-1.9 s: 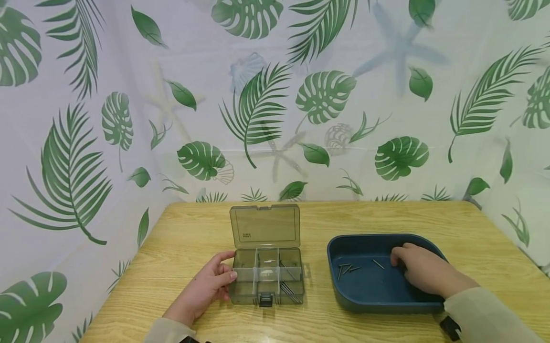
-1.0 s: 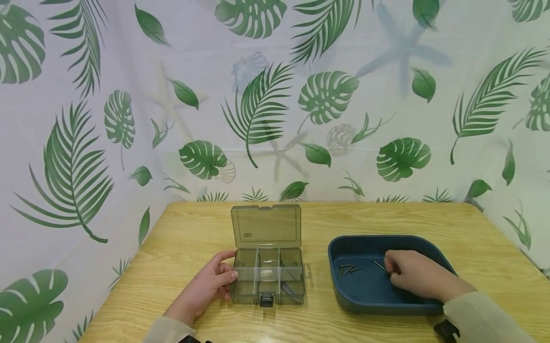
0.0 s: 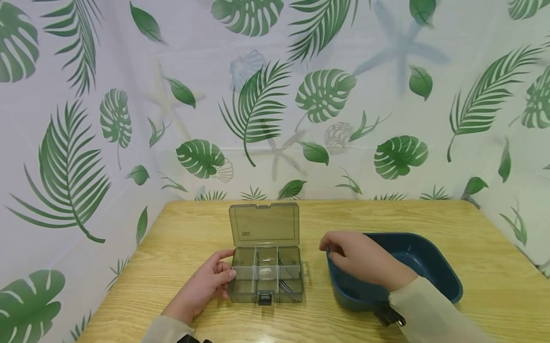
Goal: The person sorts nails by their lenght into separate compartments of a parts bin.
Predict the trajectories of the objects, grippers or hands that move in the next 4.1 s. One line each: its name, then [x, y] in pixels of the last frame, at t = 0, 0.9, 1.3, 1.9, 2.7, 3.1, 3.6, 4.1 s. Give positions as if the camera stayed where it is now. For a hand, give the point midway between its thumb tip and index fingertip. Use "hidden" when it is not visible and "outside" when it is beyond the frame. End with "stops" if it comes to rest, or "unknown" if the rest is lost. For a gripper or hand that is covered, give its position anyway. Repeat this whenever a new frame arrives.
metal nail: [327, 251] [285, 244] hidden hidden hidden hidden hidden hidden
right hand: [328, 244] [294, 238] [301, 241] [330, 244] [354, 261] [353, 267] [361, 271] [362, 268]

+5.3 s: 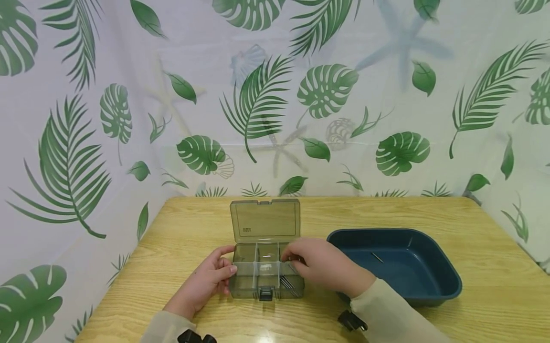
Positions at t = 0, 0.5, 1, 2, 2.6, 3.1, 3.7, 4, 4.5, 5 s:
metal nail: [284, 261] [262, 268] [261, 273] [260, 284] stops
metal nail: [377, 257] [377, 257] [377, 257] [377, 257] hidden hidden [375, 269] [368, 259] [345, 254] [314, 252]
right hand: [294, 253] [271, 258] [292, 252] [367, 251] [368, 259] [373, 261] [373, 261] [367, 253] [347, 247] [319, 244]

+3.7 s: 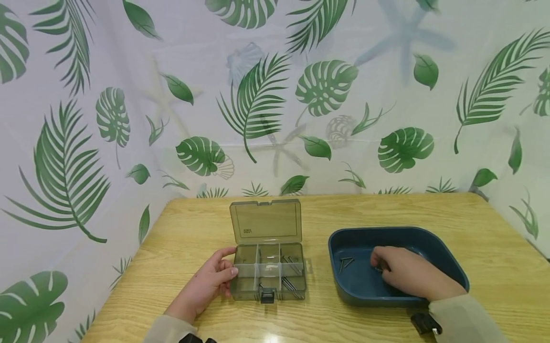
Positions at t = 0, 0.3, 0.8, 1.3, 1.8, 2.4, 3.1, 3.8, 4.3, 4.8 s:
metal nail: [378, 270] [371, 259] [347, 254] [315, 253] [285, 255] [267, 254] stops
right hand: [376, 261] [370, 253] [349, 247] [320, 245] [294, 248] [277, 248] [300, 245] [362, 252] [353, 261] [360, 265]

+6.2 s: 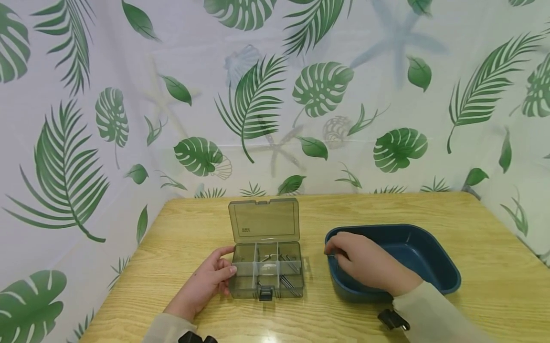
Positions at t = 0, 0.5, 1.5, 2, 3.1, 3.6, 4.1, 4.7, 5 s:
metal nail: [331, 254] [290, 248] [263, 251] [265, 258] stops
metal nail: [338, 263] [338, 263] [338, 263] [338, 263] [338, 263] hidden hidden [349, 267] [343, 255]
right hand: [333, 247] [297, 242] [272, 243] [286, 245] [343, 249] [342, 263] [348, 262] [349, 260] [344, 251]

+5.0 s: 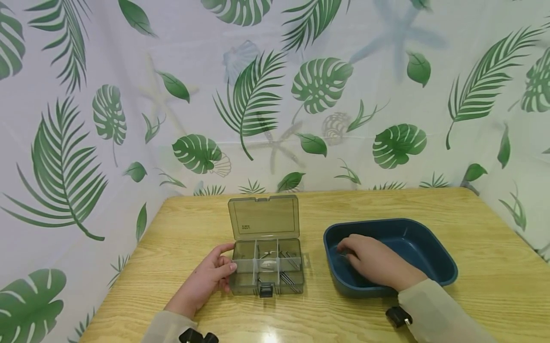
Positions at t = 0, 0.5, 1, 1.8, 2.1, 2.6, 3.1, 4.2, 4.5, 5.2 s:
metal nail: [343, 252] [329, 247] [300, 248] [268, 263] [264, 265] hidden hidden hidden hidden hidden
metal nail: [351, 250] [351, 250] [351, 250] [351, 250] [351, 250] [351, 250] hidden hidden hidden [353, 264]
right hand: [344, 248] [332, 240] [306, 242] [277, 254] [275, 256] [297, 247] [320, 239] [356, 248] [352, 249] [355, 257]

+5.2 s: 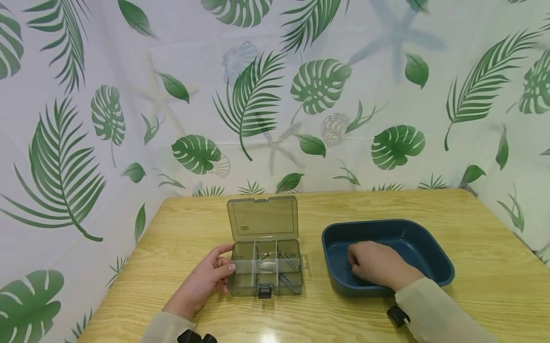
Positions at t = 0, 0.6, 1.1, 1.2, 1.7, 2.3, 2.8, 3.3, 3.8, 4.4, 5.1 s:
translucent gray parts bin with hinged lid: [265, 252] [265, 252] [265, 252] [265, 252] [265, 252] [265, 252] [265, 252] [265, 253] [265, 256] [266, 263] [265, 264]
metal nail: [352, 265] [339, 239] [295, 248] [284, 251] [249, 265] [236, 269] [242, 280] [242, 280] [242, 280] hidden hidden
left hand: [247, 247] [247, 247] [247, 248] [247, 248] [247, 247] [247, 248] [241, 233] [242, 210] [242, 216] [267, 265] [273, 264]
right hand: [354, 258] [338, 235] [301, 243] [291, 245] [258, 258] [249, 258] [298, 223] [304, 209] [300, 218] [287, 264] [278, 265]

